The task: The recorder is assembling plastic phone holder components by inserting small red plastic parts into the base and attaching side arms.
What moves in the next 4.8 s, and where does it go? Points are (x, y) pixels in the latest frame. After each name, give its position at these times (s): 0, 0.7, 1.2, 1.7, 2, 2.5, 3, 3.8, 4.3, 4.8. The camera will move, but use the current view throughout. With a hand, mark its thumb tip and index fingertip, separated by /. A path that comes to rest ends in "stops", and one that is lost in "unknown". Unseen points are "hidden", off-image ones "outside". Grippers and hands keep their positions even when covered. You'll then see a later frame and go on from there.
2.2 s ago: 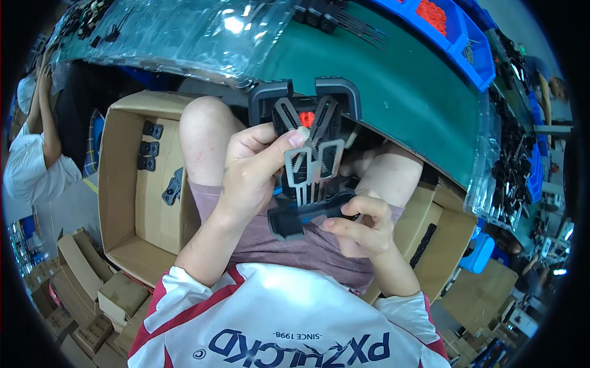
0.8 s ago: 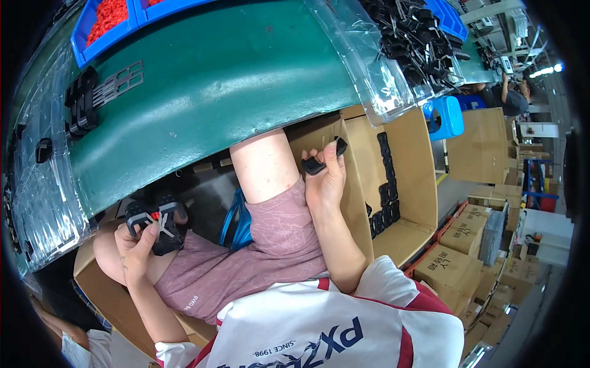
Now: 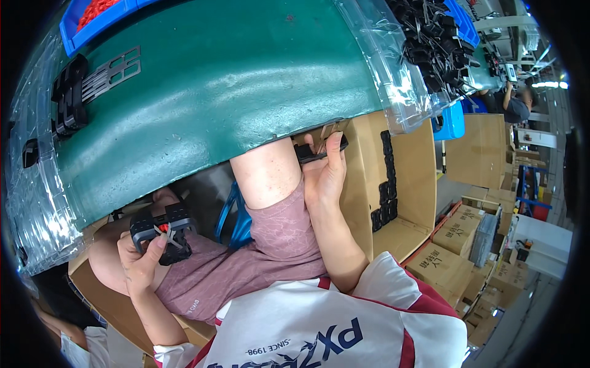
black phone holder body: (164, 234) (159, 234) (158, 235) (168, 242) (143, 237) (138, 254) (148, 236) (126, 297) (130, 292) (139, 303)
black clamp with slotted metal plate: (322, 147) (319, 145) (367, 178) (329, 196) (220, 280) (191, 264) (184, 273) (167, 330) (173, 320) (185, 331)
left hand: (162, 238)/(160, 241) (161, 238)/(157, 241) (156, 239)/(156, 235) (162, 250)/(165, 246) (140, 245)/(158, 245) (150, 277)/(144, 259) (187, 275)/(158, 240) (158, 324)/(72, 276) (159, 326)/(95, 285) (170, 338)/(94, 292)
right hand: (337, 136)/(330, 134) (337, 132)/(328, 133) (359, 189)/(388, 179) (320, 216)/(372, 196) (249, 307)/(241, 313) (213, 289)/(206, 301) (214, 299)/(203, 308) (160, 316)/(102, 248) outside outside

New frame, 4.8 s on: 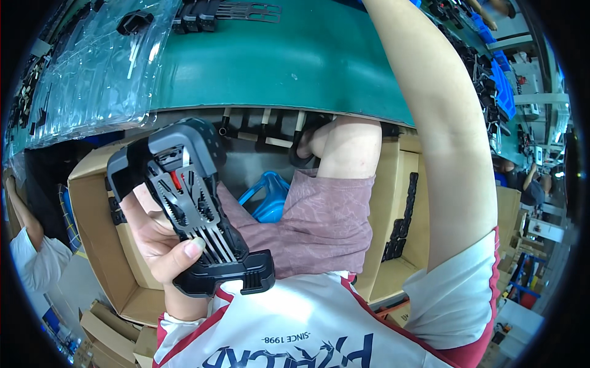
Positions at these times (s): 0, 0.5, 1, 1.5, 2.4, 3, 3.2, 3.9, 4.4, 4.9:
black phone holder body: (181, 191) (238, 175) (254, 173) (244, 177) (249, 176) (250, 177) (239, 186) (228, 184) (204, 164) (206, 160)
black clamp with slotted metal plate: (214, 244) (252, 232) (266, 235) (259, 239) (259, 233) (259, 239) (256, 238) (235, 238) (215, 217) (223, 215)
small red gear: hidden (356, 39) (257, 198) (243, 204) (247, 197) (245, 210) (244, 212) (219, 211) (201, 190) (202, 183)
left hand: (191, 245)/(128, 161) (235, 226)/(160, 146) (251, 228)/(187, 143) (252, 220)/(181, 144) (251, 218)/(203, 156) (241, 222)/(182, 149) (242, 227)/(184, 149) (225, 230)/(151, 150) (205, 214)/(152, 142) (205, 209)/(151, 144)
right hand: outside (361, 43)/(348, 28) (263, 201)/(262, 196) (256, 212)/(244, 206) (264, 198)/(276, 191) (231, 139)/(223, 82) (222, 160)/(218, 126) outside outside (311, 110)/(304, 82)

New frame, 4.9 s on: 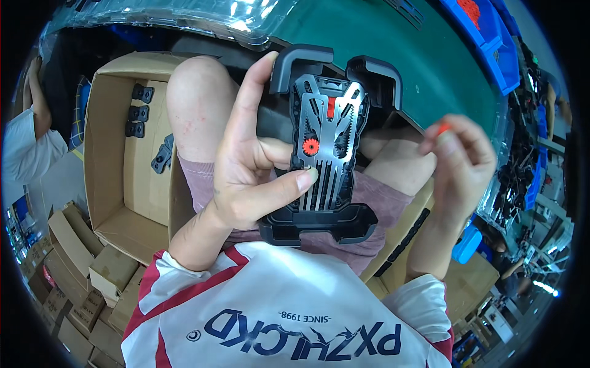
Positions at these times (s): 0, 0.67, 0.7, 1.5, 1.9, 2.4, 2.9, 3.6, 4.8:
black phone holder body: (329, 124) (344, 156) (346, 156) (345, 161) (347, 161) (344, 159) (334, 155) (344, 158) (290, 108)
black clamp with slotted metal plate: (321, 190) (333, 218) (334, 218) (337, 219) (338, 214) (336, 214) (328, 213) (334, 214) (300, 174)
small red gear: (311, 146) (325, 178) (326, 179) (327, 182) (330, 180) (326, 177) (318, 176) (325, 176) (277, 134)
small red gear: (443, 129) (357, 184) (356, 184) (357, 184) (354, 181) (352, 180) (346, 178) (353, 181) (305, 135)
left hand: (301, 175)/(256, 69) (318, 201)/(282, 89) (316, 202)/(284, 89) (319, 205)/(298, 104) (318, 201)/(301, 105) (317, 207)/(300, 114) (311, 192)/(297, 100) (316, 202)/(288, 91) (279, 156)/(221, 53)
right hand: (442, 138)/(446, 111) (360, 193)/(366, 181) (360, 192)/(366, 180) (357, 192)/(365, 183) (360, 189)/(368, 181) (355, 185)/(362, 180) (354, 183)/(369, 185) (359, 181)/(364, 201) (486, 40)/(482, 45)

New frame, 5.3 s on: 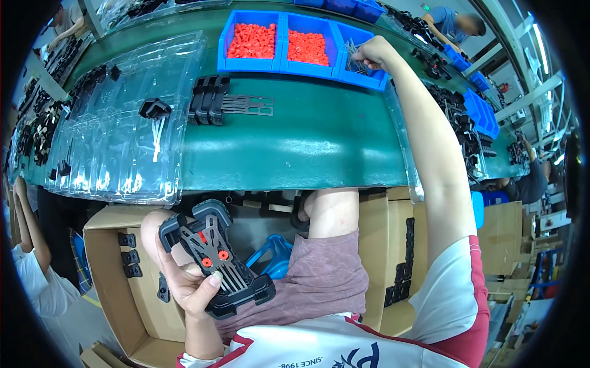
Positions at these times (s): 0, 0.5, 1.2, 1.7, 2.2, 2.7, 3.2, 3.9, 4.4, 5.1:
black phone holder body: (206, 245) (212, 252) (219, 254) (219, 255) (231, 229) (234, 228) (235, 229) (229, 231) (228, 232) (235, 232)
black clamp with slotted metal plate: (231, 278) (238, 285) (244, 288) (244, 287) (250, 268) (252, 268) (253, 270) (248, 268) (247, 269) (252, 270)
small red gear: (206, 262) (213, 270) (220, 271) (219, 271) (229, 246) (232, 243) (234, 245) (228, 247) (226, 248) (234, 247)
small red gear: (223, 255) (230, 263) (238, 263) (236, 264) (244, 238) (246, 234) (247, 236) (243, 239) (241, 239) (248, 239)
thin metal spring: hidden hidden hidden hidden (295, 212) (252, 259) (247, 260) (246, 264) (245, 265) (251, 263)
thin metal spring: hidden hidden hidden hidden hidden (279, 261) (279, 262) (286, 258) (270, 259) (256, 263)
left hand: (212, 275)/(155, 228) (218, 282)/(158, 230) (224, 286)/(168, 235) (224, 284)/(169, 233) (234, 268)/(183, 215) (239, 262)/(184, 214) (239, 262)/(182, 218) (235, 266)/(179, 217) (232, 265)/(177, 215) (239, 267)/(186, 219)
right hand: (357, 55)/(358, 60) (353, 60)/(357, 64) (366, 47)/(367, 52) (371, 46)/(370, 48) (297, 210)/(297, 173) (258, 267)/(256, 252) (258, 268)/(249, 260) (267, 264)/(261, 252) (272, 263)/(265, 251) (264, 268)/(254, 256)

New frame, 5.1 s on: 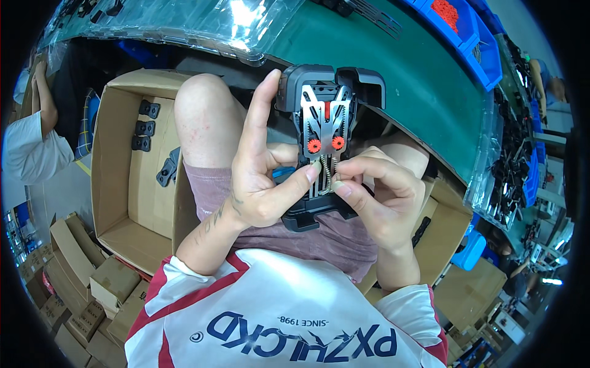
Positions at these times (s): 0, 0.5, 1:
thin metal spring: (326, 174) (327, 179) (313, 184)
thin metal spring: (335, 177) (334, 179) (319, 183)
left hand: (306, 173)/(266, 84) (309, 182)/(275, 95) (304, 172)/(294, 90)
right hand: (337, 187)/(341, 167) (339, 191)/(340, 168) (422, 208)/(425, 202)

